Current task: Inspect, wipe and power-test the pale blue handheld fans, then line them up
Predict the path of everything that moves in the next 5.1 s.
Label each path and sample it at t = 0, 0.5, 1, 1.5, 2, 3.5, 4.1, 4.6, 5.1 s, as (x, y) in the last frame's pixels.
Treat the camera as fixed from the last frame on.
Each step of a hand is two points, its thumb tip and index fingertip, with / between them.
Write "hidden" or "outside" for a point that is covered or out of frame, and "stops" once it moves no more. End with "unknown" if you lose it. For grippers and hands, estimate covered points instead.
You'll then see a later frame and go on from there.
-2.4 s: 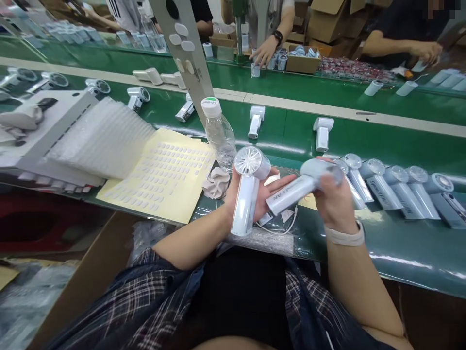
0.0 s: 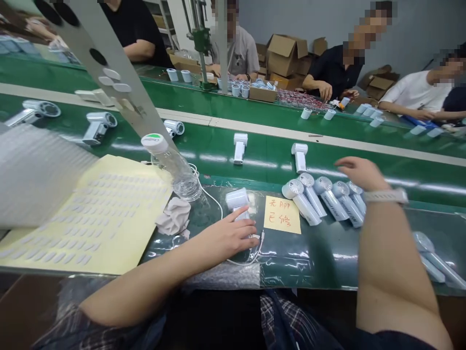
pale blue handheld fan: (240, 147) (233, 163) (222, 191) (193, 208) (181, 203) (172, 220) (203, 307) (204, 217) (221, 220)
pale blue handheld fan: (299, 157) (276, 164) (235, 178) (223, 182) (221, 184) (212, 191) (215, 292) (240, 216) (241, 225)
white wiping cloth: (173, 217) (173, 217) (173, 217) (173, 217) (173, 217) (173, 217) (176, 218) (269, 209) (260, 212)
white charging cable: (246, 262) (246, 262) (246, 262) (227, 261) (209, 264) (225, 265) (230, 249) stops
left hand: (244, 238)/(256, 242) (235, 219)/(242, 214) (239, 199)/(251, 195) (207, 202)/(223, 194) (166, 177)/(211, 197) (145, 227)/(211, 220) outside/(210, 323) (191, 202)/(227, 231) (201, 211)/(233, 239)

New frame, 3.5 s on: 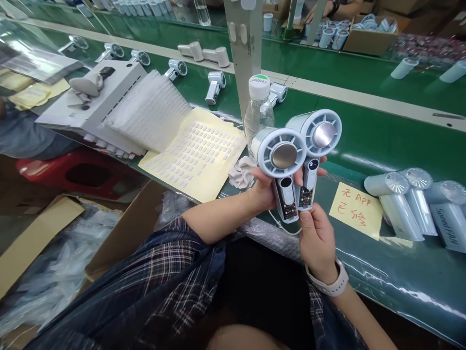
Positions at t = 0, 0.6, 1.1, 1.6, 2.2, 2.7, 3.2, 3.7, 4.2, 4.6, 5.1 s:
pale blue handheld fan: (283, 170) (304, 267) (308, 178) (315, 189) (319, 209) (322, 192) (317, 165) (322, 158) (324, 159) (311, 151) (320, 159)
pale blue handheld fan: (315, 153) (354, 269) (335, 192) (329, 202) (328, 230) (344, 203) (371, 173) (377, 171) (377, 172) (364, 175) (362, 176)
white wiping cloth: (242, 173) (242, 173) (378, 196) (347, 195) (343, 199) (361, 167) (336, 180) (313, 193) stops
white charging cable: (288, 231) (295, 220) stops
left hand: (252, 169)/(293, 185) (227, 260)/(298, 281) (289, 159)/(305, 202) (294, 171)/(308, 212) (311, 183)/(312, 227) (302, 178)/(318, 215) (313, 179)/(309, 174) (321, 193)/(312, 170) (319, 199)/(316, 176) (314, 170)/(304, 162) (317, 178)/(307, 165)
right hand: (304, 211)/(297, 224) (253, 176)/(249, 181) (385, 175)/(395, 168) (356, 170)/(337, 169) (324, 206)/(307, 180) (368, 153)/(358, 142) (325, 209)/(340, 179) (350, 195)/(354, 181) (345, 192)/(348, 183) (348, 189)/(342, 177) (345, 189)/(340, 180)

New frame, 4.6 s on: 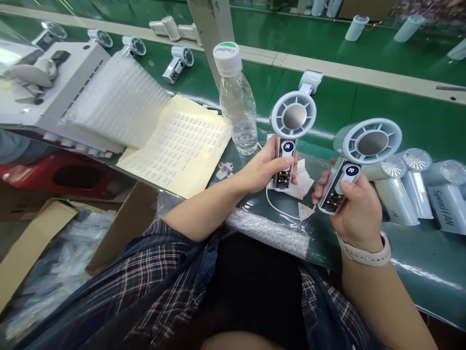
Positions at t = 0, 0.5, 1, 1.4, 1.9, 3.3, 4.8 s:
pale blue handheld fan: (290, 136) (301, 143) (292, 140) (307, 152) (304, 162) (301, 154) (318, 171)
pale blue handheld fan: (357, 160) (355, 163) (355, 160) (348, 168) (358, 172) hidden (372, 194)
left hand: (300, 159)/(291, 150) (305, 168)/(295, 153) (305, 161)/(287, 143) (295, 160)/(291, 153) (309, 188)/(308, 171) (301, 156)/(308, 152) (312, 198)/(311, 176)
right hand: (339, 177)/(333, 165) (336, 178)/(332, 168) (358, 167)/(337, 174) (356, 173)/(327, 173) (370, 170)/(338, 179) unknown

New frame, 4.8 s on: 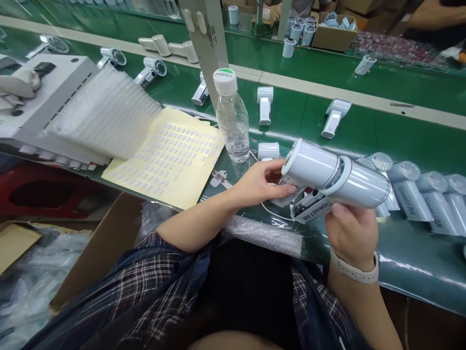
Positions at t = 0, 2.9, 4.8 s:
pale blue handheld fan: (306, 173) (270, 297) hidden
pale blue handheld fan: (349, 190) (351, 253) (372, 267)
left hand: (303, 197)/(300, 178) (278, 277)/(306, 251) unknown
right hand: (329, 203)/(336, 183) (320, 262)/(346, 213) (393, 261)/(363, 241)

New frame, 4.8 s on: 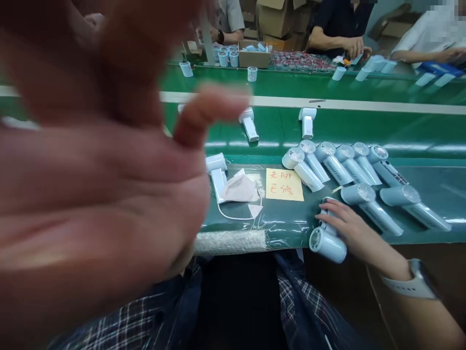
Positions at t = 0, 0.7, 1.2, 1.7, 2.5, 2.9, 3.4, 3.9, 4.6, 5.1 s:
pale blue handheld fan: (328, 236) (398, 208) hidden hidden hidden hidden hidden hidden hidden hidden
pale blue handheld fan: (307, 122) (307, 122) (307, 122) (265, 120) (204, 152) (195, 156) (190, 156) (196, 157) (208, 165) (239, 194)
pale blue handheld fan: (249, 124) (249, 124) (249, 124) (247, 129) (173, 169) (155, 172) (153, 168) (156, 174) (167, 173) (198, 193)
white wiping cloth: (240, 188) (240, 188) (240, 188) (240, 188) (240, 188) (240, 188) (240, 188) (240, 188) (247, 191) (254, 195)
white charging cable: (237, 218) (237, 218) hidden hidden (231, 233) (219, 231) (222, 237) (224, 229) (239, 229) (239, 229)
right hand: (341, 225)/(317, 217) (384, 214)/(393, 204) (302, 122)/(306, 125) (259, 137)/(269, 137) (235, 208)/(238, 208) (223, 209)/(231, 219) (230, 209)/(236, 223) (233, 202)/(238, 218) (249, 190)/(244, 187) (248, 184)/(248, 154)

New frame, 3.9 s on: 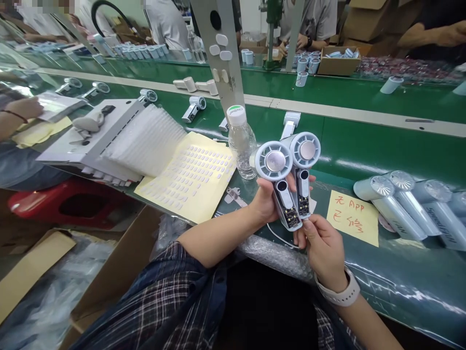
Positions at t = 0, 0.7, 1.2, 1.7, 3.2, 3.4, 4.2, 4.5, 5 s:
pale blue handheld fan: (304, 168) (320, 181) (339, 221) (340, 221) (323, 214) (319, 218) (313, 216) (321, 202) (304, 160)
pale blue handheld fan: (280, 180) (292, 183) (317, 213) (314, 203) (298, 199) (300, 198) (296, 205) (294, 194) (303, 192)
white wiping cloth: (312, 205) (328, 216) (343, 225) (398, 198) (336, 178) (328, 200) (320, 173) (317, 174) (311, 175)
white charging cable: (282, 240) (296, 245) stops
left hand: (259, 181)/(294, 195) (263, 177)/(295, 200) (292, 202)/(308, 233) (283, 186)/(302, 231) (290, 171)/(302, 215) (294, 171)/(323, 205) (318, 195)/(319, 218) (303, 176)/(317, 208) (325, 204)/(321, 183)
right hand: (301, 217)/(298, 234) (308, 206)/(301, 200) (341, 210)/(333, 172) (425, 186)/(393, 182) (339, 182)/(327, 195) (333, 185)/(316, 181) (314, 166)/(304, 157) (380, 131)/(354, 130) (319, 204)/(313, 186)

